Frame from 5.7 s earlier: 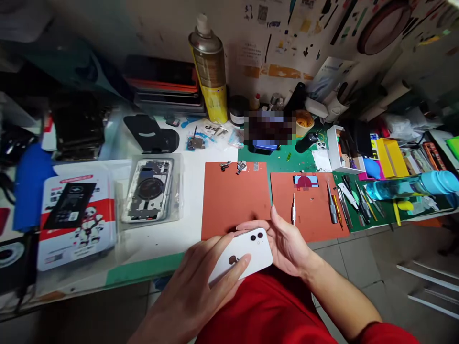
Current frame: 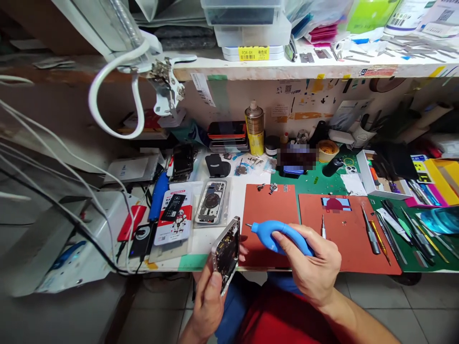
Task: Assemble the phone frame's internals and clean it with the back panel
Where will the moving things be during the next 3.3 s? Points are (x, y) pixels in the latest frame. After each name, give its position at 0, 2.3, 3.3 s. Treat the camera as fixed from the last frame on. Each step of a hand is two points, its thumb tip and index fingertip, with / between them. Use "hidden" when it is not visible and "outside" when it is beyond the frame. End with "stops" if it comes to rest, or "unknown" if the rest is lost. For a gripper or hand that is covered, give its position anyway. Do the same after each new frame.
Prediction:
blue rubber air blower: (280, 237) (313, 229) (303, 234)
right hand: (278, 233)/(279, 232) (306, 232)/(312, 220) (316, 242)/(299, 231)

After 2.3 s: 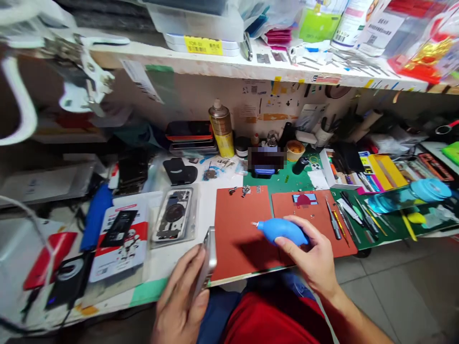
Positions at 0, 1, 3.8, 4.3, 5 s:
white iPhone housing: hidden (238, 250) (221, 252) (223, 252) (236, 247)
blue rubber air blower: (283, 231) (276, 238) (358, 179) stops
right hand: (278, 234)/(285, 220) (289, 241)/(274, 232) (368, 162)/(373, 167) (277, 232)/(275, 237) (243, 274)/(247, 239)

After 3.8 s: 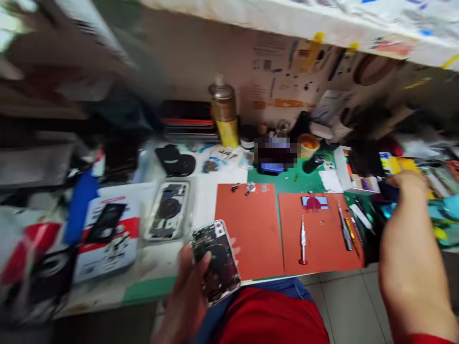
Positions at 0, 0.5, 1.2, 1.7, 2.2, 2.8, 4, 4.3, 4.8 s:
white iPhone housing: (215, 261) (217, 263) (232, 258) (256, 260) (259, 257) (260, 258) (262, 259) stops
left hand: (209, 252)/(206, 237) (214, 247)/(210, 236) (200, 250)/(215, 229) (217, 229)/(240, 216) (241, 232)/(244, 214) (247, 244)/(245, 215) (248, 250)/(245, 216) (247, 250)/(245, 215) (244, 240)/(245, 215)
right hand: (382, 166)/(386, 171) (280, 244)/(276, 245) (239, 291)/(245, 249) (277, 261)/(244, 282) (279, 258)/(246, 279) (280, 258)/(248, 279) (282, 260)/(250, 278) (283, 261)/(250, 286) (284, 262)/(251, 281)

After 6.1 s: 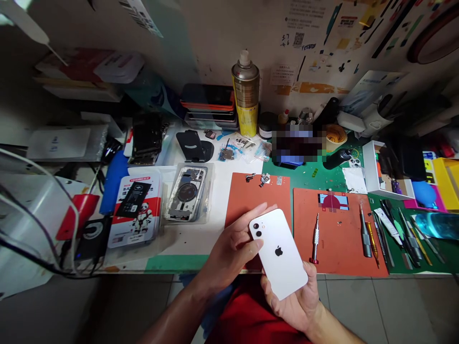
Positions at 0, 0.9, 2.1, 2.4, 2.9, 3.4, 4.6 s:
white iPhone housing: (278, 253) (280, 254) (280, 254) (274, 252) (265, 248) stops
left hand: (263, 240)/(264, 207) (256, 229)/(265, 206) (263, 238)/(266, 205) (251, 231)/(256, 201) (241, 239)/(257, 238) stops
right hand: (300, 258)/(265, 271) (302, 259)/(267, 279) (301, 259)/(266, 276) (289, 285)/(264, 261) (269, 274)/(297, 247) (270, 277)/(301, 249) (269, 277)/(298, 247)

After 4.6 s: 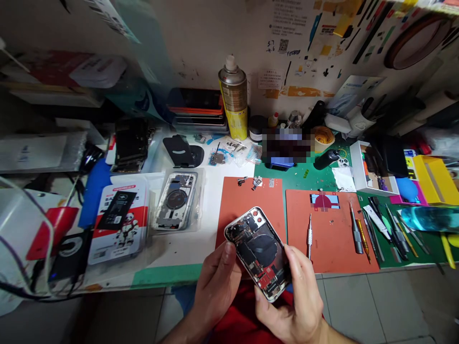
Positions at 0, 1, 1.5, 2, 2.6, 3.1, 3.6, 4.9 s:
white iPhone housing: (259, 253) (276, 244) (274, 246) (275, 244) (273, 247) stops
left hand: (232, 242)/(250, 245) (240, 228)/(237, 203) (244, 215)/(253, 210) (251, 220)/(252, 205) (252, 218)/(253, 210) (246, 215)/(250, 210) (254, 222)/(250, 206) (246, 214)/(246, 206)
right hand: (263, 282)/(290, 250) (296, 249)/(261, 260) (294, 249)/(259, 261) (295, 248)/(259, 262) (293, 250)/(260, 264) (293, 248)/(260, 263) (292, 248)/(264, 257) (290, 249)/(256, 266)

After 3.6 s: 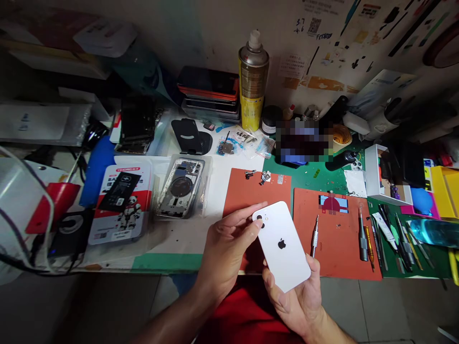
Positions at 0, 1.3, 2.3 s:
left hand: (263, 219)/(259, 201) (255, 209)/(255, 201) (264, 228)/(262, 204)
right hand: (300, 249)/(270, 255) (297, 250)/(261, 264) (298, 249)/(263, 259)

